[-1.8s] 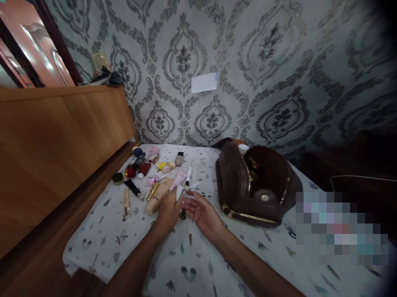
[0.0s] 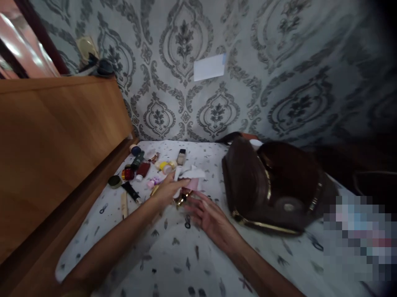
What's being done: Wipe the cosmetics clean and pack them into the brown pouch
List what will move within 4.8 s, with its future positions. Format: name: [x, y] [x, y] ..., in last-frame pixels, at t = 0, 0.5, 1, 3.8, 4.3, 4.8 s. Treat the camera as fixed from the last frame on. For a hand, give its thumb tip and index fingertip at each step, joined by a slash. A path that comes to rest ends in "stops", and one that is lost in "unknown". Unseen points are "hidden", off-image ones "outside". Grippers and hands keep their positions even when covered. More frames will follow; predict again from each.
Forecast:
white cleaning wipe: [189, 173] [210, 216] [188, 236] hidden [195, 247] [195, 246]
round pink jar: hidden hidden [194, 211] [200, 204] [195, 213] [196, 211]
left hand: [190, 179]/[191, 175] [210, 214]/[211, 200] [191, 194]/[200, 194] unknown
right hand: [202, 202]/[194, 194] [194, 219]/[196, 204] [190, 231]/[196, 202] [205, 222]/[211, 206] [201, 226]/[199, 209] [205, 218]/[201, 210]

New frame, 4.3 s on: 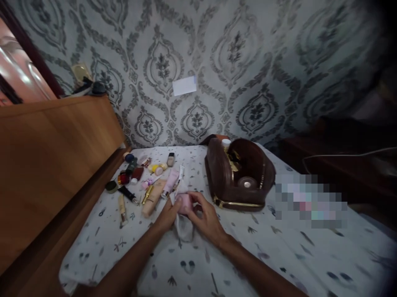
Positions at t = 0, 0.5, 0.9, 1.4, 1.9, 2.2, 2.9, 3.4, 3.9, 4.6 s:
white cleaning wipe: [184, 226] [183, 224] [183, 222] [181, 223] [174, 224] [174, 221] [128, 153] hidden hidden [127, 157]
round pink jar: [184, 204] [184, 201] [187, 200] [185, 200] [188, 198] [190, 196] [182, 199] [183, 197] [179, 201] [181, 216]
beige jar with blue lid: [129, 158] [129, 158] [129, 158] [129, 158] [129, 158] [129, 158] hidden hidden hidden [127, 147]
left hand: [182, 195]/[185, 192] [191, 206]/[190, 192] [186, 197]/[183, 188] [179, 192]/[180, 192] [177, 190]/[182, 199] [181, 195]/[178, 208] [130, 155]/[130, 155] [127, 157]/[133, 153] [126, 161]/[128, 154] [133, 150]/[126, 146]
right hand: [186, 207]/[185, 195] [188, 199]/[187, 197] [182, 211]/[187, 195] [184, 206]/[188, 192] [187, 202]/[191, 188] [188, 200]/[192, 188] [184, 206]/[185, 193] [187, 205]/[185, 193] [185, 210]/[184, 201] [180, 226]/[177, 212]

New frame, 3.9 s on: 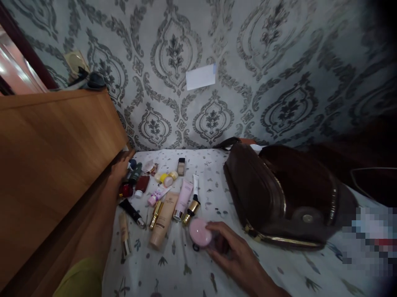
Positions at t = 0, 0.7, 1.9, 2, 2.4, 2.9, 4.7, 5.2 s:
white cleaning wipe: hidden [129, 165] [214, 272] [206, 269] [198, 272] [189, 263] outside outside
round pink jar: [200, 233] [202, 259] [210, 266] stops
beige jar with blue lid: hidden [129, 154] [230, 245] [222, 250] [224, 269] [229, 244] [210, 256] [220, 237]
left hand: [129, 168]/[130, 160] [137, 157]/[129, 152] [225, 225]/[217, 229] [211, 214]/[210, 227] [205, 217]/[203, 213] [185, 203]/[183, 200] [210, 222]/[205, 220] [199, 217]/[209, 212]
right hand: [209, 246]/[205, 231] [205, 277]/[199, 253] [234, 248]/[213, 219] [235, 258]/[210, 223] [227, 237]/[221, 242] [218, 259]/[219, 228] outside/[210, 232] [213, 253]/[225, 225]

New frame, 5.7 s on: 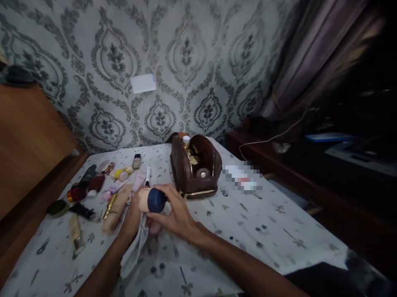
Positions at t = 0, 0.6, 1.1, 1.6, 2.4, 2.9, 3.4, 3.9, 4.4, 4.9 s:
white cleaning wipe: [134, 250] [143, 223] [144, 221] [144, 219] [140, 223] [141, 201] hidden hidden hidden [153, 221]
round pink jar: [154, 227] [154, 227] [154, 227] [154, 227] [154, 227] [154, 227] [150, 221] [155, 215] [157, 213] [157, 217]
beige jar with blue lid: [152, 200] [200, 136] [188, 142] [188, 143] [190, 146] stops
red jar with gold lid: [76, 194] [76, 194] [76, 194] [76, 194] [76, 194] [76, 194] [76, 194] [69, 190] [62, 187] [147, 197]
left hand: [137, 186]/[149, 191] [145, 186]/[150, 191] unknown
right hand: [147, 215]/[151, 189] [198, 137]/[203, 128] [188, 152]/[188, 141] [186, 145]/[188, 140] [173, 151]/[172, 149] [145, 201]/[143, 200] [141, 229]/[138, 213] [151, 221]/[145, 204] [151, 211]/[151, 198] [155, 202]/[149, 202]

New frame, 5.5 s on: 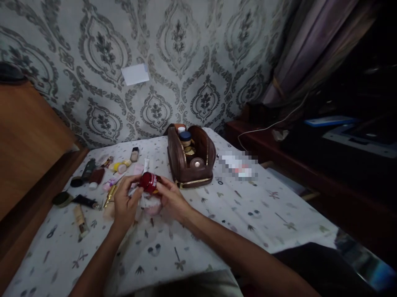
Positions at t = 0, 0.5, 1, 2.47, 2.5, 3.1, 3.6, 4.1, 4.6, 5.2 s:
white cleaning wipe: [144, 198] [144, 210] [154, 197] [145, 218] [145, 218] [146, 214] [138, 210] [136, 214] [136, 215] hidden
round pink jar: [154, 208] [154, 208] [154, 208] [154, 208] [154, 208] [154, 208] [154, 208] [150, 204] [153, 197] [166, 186]
red jar with gold lid: [148, 182] [147, 196] [153, 185] [151, 197] [150, 197] [155, 185] [138, 181] [139, 185] [139, 183] [154, 192]
left hand: [141, 185]/[140, 178] [146, 176]/[149, 182] [137, 177]/[144, 174] [148, 184]/[152, 183] [146, 183]/[151, 183] [156, 197]/[153, 178] [144, 186]/[139, 174] [144, 188]/[138, 177] [143, 185]/[139, 176] [157, 198]/[154, 187]
right hand: [156, 186]/[152, 177] [152, 195]/[145, 183] [153, 187]/[153, 178] [148, 203]/[146, 187] [146, 204]/[146, 187] [150, 190]/[151, 184] [153, 193]/[149, 183] [149, 216]/[146, 197] [152, 211]/[150, 191] [165, 199]/[163, 177]

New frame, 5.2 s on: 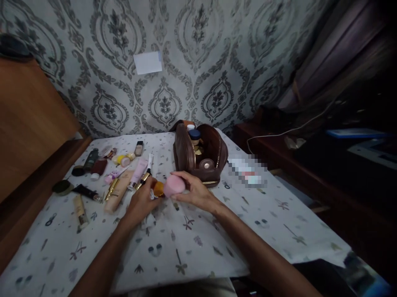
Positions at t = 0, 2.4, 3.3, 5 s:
round pink jar: [174, 186] [174, 192] [172, 194] [167, 215]
right hand: [171, 198]/[170, 174] [161, 205]/[166, 179] [173, 200]/[174, 184] [164, 232]/[167, 205]

